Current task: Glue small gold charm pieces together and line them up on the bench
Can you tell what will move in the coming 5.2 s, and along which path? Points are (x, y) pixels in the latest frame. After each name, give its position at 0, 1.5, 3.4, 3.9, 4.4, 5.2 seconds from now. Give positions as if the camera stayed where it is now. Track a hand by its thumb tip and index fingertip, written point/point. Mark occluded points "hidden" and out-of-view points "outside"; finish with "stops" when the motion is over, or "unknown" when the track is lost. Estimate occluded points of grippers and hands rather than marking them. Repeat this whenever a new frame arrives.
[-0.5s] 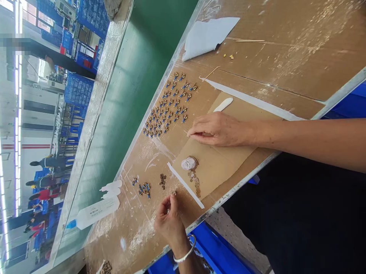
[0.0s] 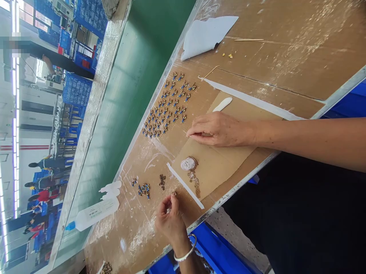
small gold and blue charm: (174, 193) (171, 207) (221, 251) (139, 150) (136, 146) hidden
left hand: (173, 195)/(172, 198) (170, 214)/(168, 212) unknown
right hand: (192, 135)/(193, 141) (192, 134)/(188, 136) (228, 247)/(221, 247) (200, 137)/(193, 140) (200, 135)/(193, 139) (200, 136)/(196, 138)

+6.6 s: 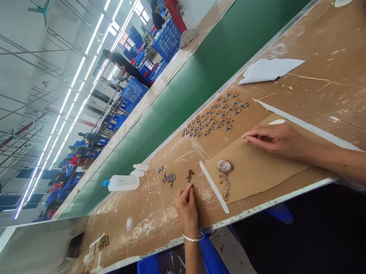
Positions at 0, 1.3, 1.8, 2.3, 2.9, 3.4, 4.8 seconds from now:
small gold and blue charm: hidden (170, 181) (175, 185) (212, 170) (223, 157) (222, 155) hidden
left hand: (192, 189)/(192, 185) (171, 184)/(172, 184) (176, 188)/(174, 186) (212, 173)/(206, 172) (222, 158)/(219, 159) (223, 157)/(220, 159) unknown

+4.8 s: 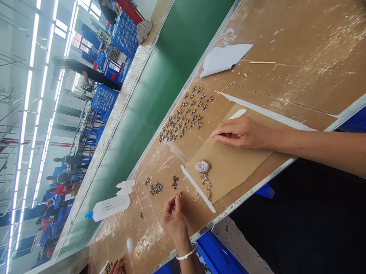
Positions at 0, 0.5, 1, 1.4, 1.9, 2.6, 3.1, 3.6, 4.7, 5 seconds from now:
small gold and blue charm: hidden hidden hidden (170, 179) (186, 135) hidden hidden hidden hidden hidden

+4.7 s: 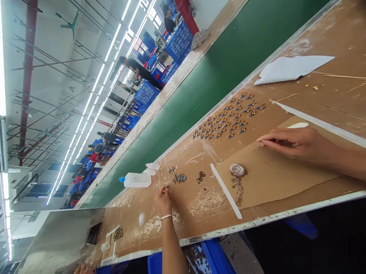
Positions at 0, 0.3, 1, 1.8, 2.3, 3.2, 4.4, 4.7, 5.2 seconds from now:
small gold and blue charm: (168, 186) (169, 185) (193, 178) (229, 160) (237, 158) (204, 180) (207, 185) stops
left hand: (167, 187)/(166, 187) (169, 184)/(168, 185) (194, 181)/(189, 179) (229, 163)/(222, 163) (237, 160)/(232, 162) (203, 183)/(199, 184) (205, 185)/(203, 189) stops
right hand: (268, 142)/(260, 144) (267, 143)/(260, 143) (270, 140)/(261, 144) (271, 136)/(263, 141) (272, 135)/(266, 142) (275, 137)/(264, 143) stops

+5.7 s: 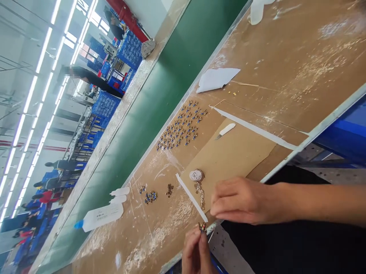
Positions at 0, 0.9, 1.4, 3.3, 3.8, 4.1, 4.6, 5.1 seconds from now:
small gold and blue charm: (202, 227) (229, 230) (239, 236) hidden (201, 123) (204, 120) hidden hidden
left hand: (200, 235)/(196, 234) (225, 244)/(231, 242) (231, 244)/(244, 249) unknown
right hand: (221, 213)/(215, 215) (238, 229)/(231, 232) (240, 229)/(232, 231) (232, 200)/(220, 199) (228, 153)/(223, 158) (227, 152)/(223, 159) (227, 157)/(223, 161) (228, 162)/(225, 162)

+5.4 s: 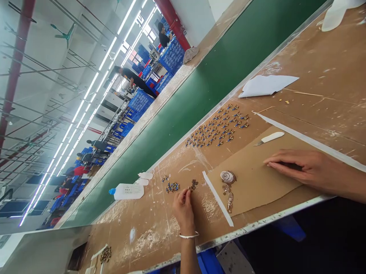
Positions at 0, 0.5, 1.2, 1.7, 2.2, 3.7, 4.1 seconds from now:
small gold and blue charm: hidden hidden hidden hidden (169, 190) (225, 167) (225, 167)
tiny flat gold charm piece: (190, 189) (196, 192) (201, 196) (201, 196) (201, 196) hidden hidden
left hand: (187, 191)/(188, 191) (195, 196)/(197, 193) (169, 196)/(170, 195) (167, 190)/(165, 190) (166, 186)/(165, 186) (224, 168)/(222, 171) (225, 168)/(223, 171)
right hand: (272, 167)/(266, 166) (272, 163)/(265, 165) (274, 166)/(266, 168) (273, 168)/(266, 168) (273, 166)/(267, 169) (274, 159)/(266, 164) (275, 159)/(267, 164)

